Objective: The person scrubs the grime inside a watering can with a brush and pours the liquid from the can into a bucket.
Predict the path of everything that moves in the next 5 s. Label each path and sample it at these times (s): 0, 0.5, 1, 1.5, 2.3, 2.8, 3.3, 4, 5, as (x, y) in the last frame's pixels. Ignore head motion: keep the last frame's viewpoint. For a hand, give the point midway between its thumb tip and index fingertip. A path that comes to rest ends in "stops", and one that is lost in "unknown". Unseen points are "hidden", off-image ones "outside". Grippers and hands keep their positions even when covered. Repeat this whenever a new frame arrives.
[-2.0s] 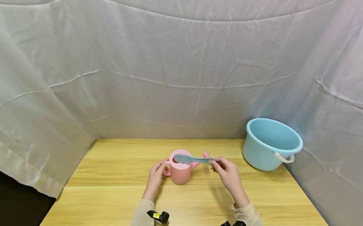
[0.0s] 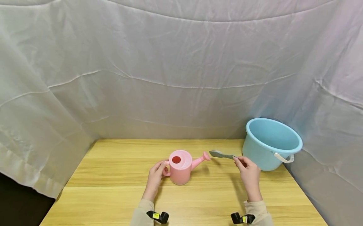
blue scrub brush: (223, 156) (225, 158) (224, 161) (223, 166) (222, 168) stops
right hand: (236, 158) (234, 160) (233, 165) (232, 177) (233, 183) (233, 182) (235, 182) (239, 176) (258, 168)

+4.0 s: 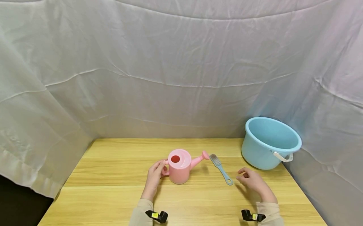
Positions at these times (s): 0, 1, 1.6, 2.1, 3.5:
right hand: (238, 175) (257, 167) (280, 157) (295, 151) (290, 141)

